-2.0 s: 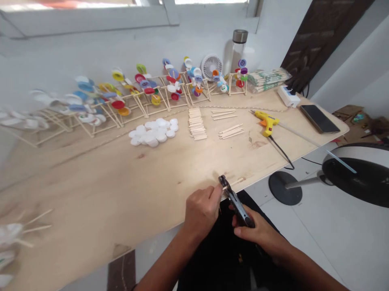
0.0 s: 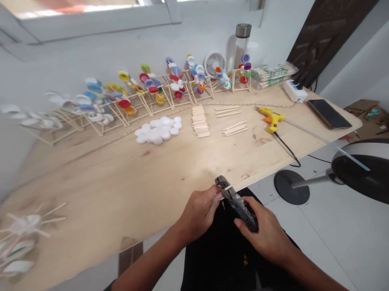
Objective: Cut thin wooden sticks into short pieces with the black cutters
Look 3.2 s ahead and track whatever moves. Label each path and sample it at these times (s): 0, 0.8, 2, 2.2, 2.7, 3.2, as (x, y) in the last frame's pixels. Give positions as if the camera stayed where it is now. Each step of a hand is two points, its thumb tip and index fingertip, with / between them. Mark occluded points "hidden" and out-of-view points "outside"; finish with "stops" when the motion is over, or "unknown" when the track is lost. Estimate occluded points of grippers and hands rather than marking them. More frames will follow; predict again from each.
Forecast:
black cutters: (236, 203) (237, 203) (234, 200) (233, 198) (233, 196) (231, 196)
thin wooden stick: (230, 187) (230, 188) (228, 184) (227, 181) (227, 178) (218, 181)
left hand: (219, 196)/(223, 201) (221, 196)/(225, 206) (220, 189)/(224, 197) (218, 190)/(220, 193) (216, 186)/(216, 189) (213, 184)/(215, 184)
right hand: (241, 222)/(238, 208) (241, 218)/(240, 209) (235, 215)/(243, 220) (232, 214)/(239, 221) (233, 213)/(237, 218) (226, 207)/(230, 212)

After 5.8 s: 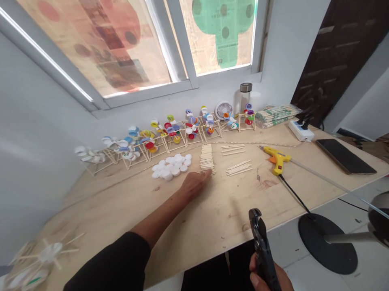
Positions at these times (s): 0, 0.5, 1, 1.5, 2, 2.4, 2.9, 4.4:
black cutters: hidden hidden (279, 234) (253, 204) (240, 203) (235, 202) (236, 204) (243, 206)
thin wooden stick: (241, 171) (241, 171) (237, 191) (232, 226) (221, 222) (216, 225) (218, 226) (220, 227)
short wooden stick piece: hidden hidden (221, 201) (214, 235) (198, 226) (204, 228) (210, 230) (212, 239)
left hand: (211, 179)/(209, 178) (231, 170)/(230, 165) (228, 203)/(227, 205) (223, 237)/(221, 242) (205, 220)/(208, 217) (209, 222)/(212, 234) (216, 225)/(221, 240) (221, 228)/(223, 242)

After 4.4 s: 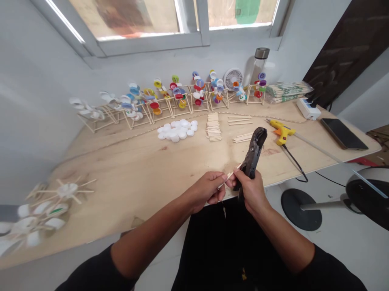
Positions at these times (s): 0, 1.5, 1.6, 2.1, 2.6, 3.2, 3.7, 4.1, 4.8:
black cutters: (252, 160) (258, 180) (252, 188) (242, 193) (240, 191) (238, 191) (238, 192) (236, 192) (235, 192)
thin wooden stick: (229, 177) (229, 165) (230, 165) (235, 170) (236, 171) (234, 171) (234, 172) (231, 173) (229, 174)
left hand: (231, 176)/(232, 187) (224, 172)/(224, 182) (223, 172)/(223, 183) (226, 176)/(227, 187) (226, 175)/(227, 188) (225, 176)/(227, 188) (224, 177)/(226, 188) (222, 177)/(224, 189) (220, 178)/(224, 181)
right hand: (233, 168)/(235, 174) (242, 193)/(241, 189) (241, 203)/(240, 199) (235, 215)/(233, 207) (234, 212)/(233, 209) (233, 210)/(234, 212) (233, 211)/(234, 212) (230, 208)/(234, 215) (229, 207)/(233, 215)

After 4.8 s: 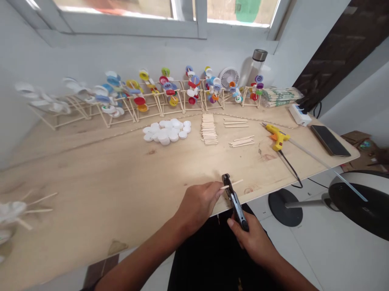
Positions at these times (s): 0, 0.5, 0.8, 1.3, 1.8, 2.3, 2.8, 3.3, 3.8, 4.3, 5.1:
black cutters: (235, 203) (235, 204) (233, 201) (235, 204) (236, 206) (235, 206) (235, 208) (237, 213) (239, 215) (237, 216) (237, 212)
thin wooden stick: (230, 185) (229, 185) (230, 183) (230, 189) (234, 192) (232, 190) (232, 193) (235, 195) (237, 198) (238, 201) (235, 195)
left hand: (222, 191)/(224, 192) (217, 192)/(221, 189) (218, 190)/(222, 186) (220, 189)/(222, 194) (225, 200)/(228, 201) (219, 200)/(221, 201) (220, 201)/(222, 201) (223, 202)/(225, 197) (225, 207)/(229, 201) (226, 212)/(229, 215) (226, 205)/(227, 201)
right hand: (229, 220)/(233, 228) (230, 219)/(235, 228) (228, 217)/(234, 226) (231, 225)/(232, 226) (235, 227)/(230, 222) (234, 222)/(234, 227) (234, 224)/(232, 225) (235, 237)/(238, 241) (240, 236)/(244, 239) (242, 231)/(244, 230) (237, 227)/(241, 233)

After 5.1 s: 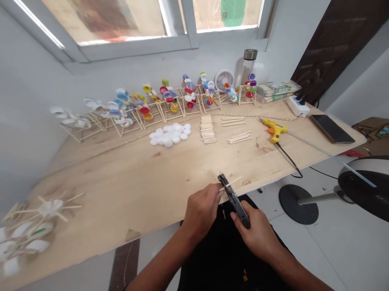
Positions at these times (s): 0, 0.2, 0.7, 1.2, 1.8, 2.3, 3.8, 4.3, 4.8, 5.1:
left hand: (220, 193)/(223, 190) (220, 193)/(222, 190) (222, 191)/(225, 198) (221, 192)/(223, 198) (220, 191)/(222, 193) (218, 189)/(221, 191) (220, 188)/(222, 190) (223, 186)/(224, 198) (222, 189)/(223, 194) (223, 189)/(224, 201)

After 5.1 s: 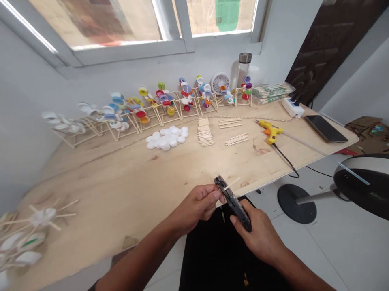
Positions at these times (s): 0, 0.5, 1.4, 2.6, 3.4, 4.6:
black cutters: (233, 203) (234, 200) (230, 199) (231, 201) (227, 202) (224, 199)
thin wooden stick: (228, 187) (228, 184) (226, 183) (225, 186) (219, 188) (214, 184)
left hand: (221, 192)/(223, 204) (217, 192)/(220, 189) (218, 191)/(220, 199) (219, 192)/(222, 203) (212, 196)/(213, 200) (204, 191)/(208, 197)
right hand: (235, 219)/(237, 219) (233, 216)/(235, 221) (232, 214)/(234, 216) (233, 217)/(239, 223) (228, 220)/(232, 226) (224, 213)/(227, 219)

